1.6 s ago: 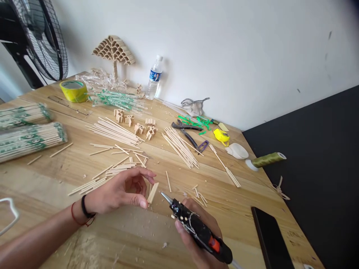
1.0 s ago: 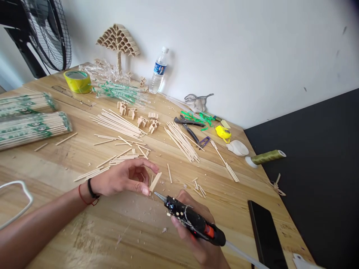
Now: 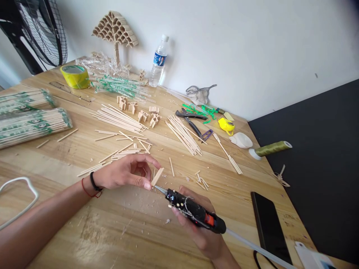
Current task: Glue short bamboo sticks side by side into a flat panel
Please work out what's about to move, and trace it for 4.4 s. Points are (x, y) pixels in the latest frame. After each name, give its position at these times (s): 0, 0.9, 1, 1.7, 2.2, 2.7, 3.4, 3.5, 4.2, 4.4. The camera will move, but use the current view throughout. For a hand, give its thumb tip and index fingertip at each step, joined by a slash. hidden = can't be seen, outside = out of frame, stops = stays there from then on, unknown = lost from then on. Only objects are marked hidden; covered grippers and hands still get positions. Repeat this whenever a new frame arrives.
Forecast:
black hot glue gun: (194, 210) (193, 209) (193, 208) (192, 205) (192, 202) (191, 200) (191, 196) stops
right hand: (174, 208)/(181, 217) (173, 206)/(177, 216) (173, 206)/(177, 218) (174, 202)/(176, 216) (175, 198)/(179, 212) (175, 196)/(180, 211) (176, 193)/(184, 209) (176, 192)/(185, 208) stops

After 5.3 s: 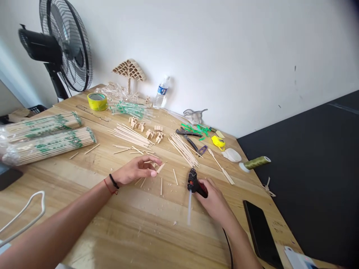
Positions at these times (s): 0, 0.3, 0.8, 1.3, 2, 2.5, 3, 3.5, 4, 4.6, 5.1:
flat panel of glued bamboo sticks: (160, 169) (157, 164) (155, 162) (157, 163) (172, 191) (173, 195) stops
short bamboo stick: hidden hidden hidden (157, 186) (177, 196) (177, 195) (177, 197) (177, 196) (177, 196) (177, 197) (175, 195)
left hand: (158, 175)/(161, 165) (154, 168)/(158, 160) (152, 165)/(156, 158) (154, 167)/(158, 158) (171, 203)/(176, 183) (170, 207)/(177, 186) (170, 208)/(179, 187) (171, 207)/(178, 188) (172, 208)/(179, 187) (171, 209)/(177, 187) (171, 209)/(172, 190)
right hand: (194, 189)/(194, 185) (188, 184)/(188, 178) (142, 187)/(144, 169) (152, 194)/(161, 178) (173, 210)/(182, 187) (174, 210)/(182, 187) (173, 210)/(180, 187) (173, 211)/(180, 187) (173, 211)/(181, 187) (174, 212)/(181, 187) (173, 208)/(178, 185)

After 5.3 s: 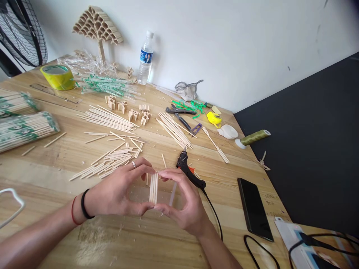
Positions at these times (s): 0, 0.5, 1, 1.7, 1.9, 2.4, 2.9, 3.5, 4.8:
flat panel of glued bamboo sticks: (154, 188) (153, 188) (153, 189) (145, 199) (145, 199) (145, 199) (144, 199) (145, 199) (146, 203)
left hand: (154, 204)/(154, 182) (152, 204)/(154, 181) (150, 203)/(153, 182) (142, 207)/(146, 193) (144, 208)/(147, 191) (142, 206)/(146, 194) (140, 207)/(147, 191) (141, 191)/(144, 187) (132, 160)/(134, 165)
right hand: (154, 205)/(161, 176) (153, 208)/(159, 176) (152, 210)/(157, 177) (147, 206)/(151, 190) (145, 209)/(149, 190) (144, 211)/(148, 189) (147, 205)/(149, 190) (145, 208)/(149, 190) (163, 182)/(160, 190)

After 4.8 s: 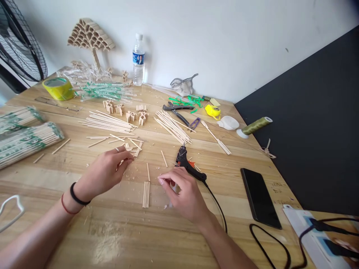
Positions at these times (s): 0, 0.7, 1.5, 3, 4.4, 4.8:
short bamboo stick: hidden hidden (153, 179) (155, 185) (152, 192) (152, 192)
left hand: (131, 160)/(134, 165) (126, 161)/(127, 164) (156, 181)/(155, 180) (154, 188)/(155, 176) (154, 184)/(151, 182) (154, 188)/(151, 183)
right hand: (163, 178)/(160, 186) (161, 181)/(159, 189) (156, 186)/(154, 181) (149, 198)/(153, 170) (148, 201)/(151, 176) (147, 203)/(150, 176)

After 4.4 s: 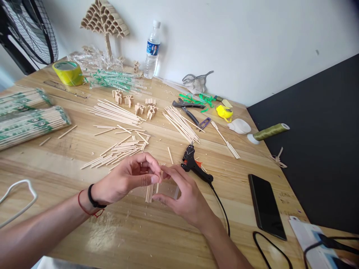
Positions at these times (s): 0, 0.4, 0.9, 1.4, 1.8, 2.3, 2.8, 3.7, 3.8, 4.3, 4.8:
flat panel of glued bamboo sticks: (149, 194) (149, 194) (149, 194) (149, 194) (149, 194) (149, 192) (150, 191) (151, 187) (151, 192) stops
short bamboo stick: (158, 186) (157, 185) (157, 184) (160, 183) (156, 190) (156, 192) (154, 192) (154, 190) (154, 193) stops
left hand: (162, 178)/(159, 175) (161, 182)/(159, 176) (160, 179)/(159, 176) (153, 182)/(160, 177) (150, 203)/(154, 180) (149, 199)/(155, 182) (150, 201)/(155, 184) (153, 193)/(159, 180) (155, 181)/(158, 167) (155, 184)/(157, 170) (150, 195)/(165, 185)
right hand: (151, 195)/(157, 170) (150, 197)/(156, 170) (150, 196)/(155, 170) (153, 193)/(158, 170) (153, 205)/(154, 179) (153, 206)/(155, 181) (153, 207)/(155, 191) (155, 192)/(157, 188) (160, 184)/(160, 186) (187, 162)/(184, 158) (189, 158)/(192, 154)

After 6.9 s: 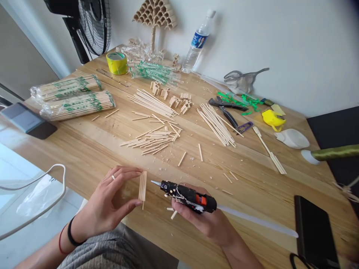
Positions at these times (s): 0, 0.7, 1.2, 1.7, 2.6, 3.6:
black hot glue gun: (188, 197) (185, 208) hidden hidden hidden (189, 204)
flat panel of glued bamboo sticks: (142, 188) (142, 184) (142, 185) (141, 187) (142, 191) (142, 196)
left hand: (139, 198)/(143, 174) (138, 198)/(139, 172) (138, 200)/(140, 173) (139, 201)/(140, 174) (139, 208)/(141, 179) (138, 215)/(141, 185)
right hand: (173, 202)/(177, 207) (168, 212)/(181, 224) unknown

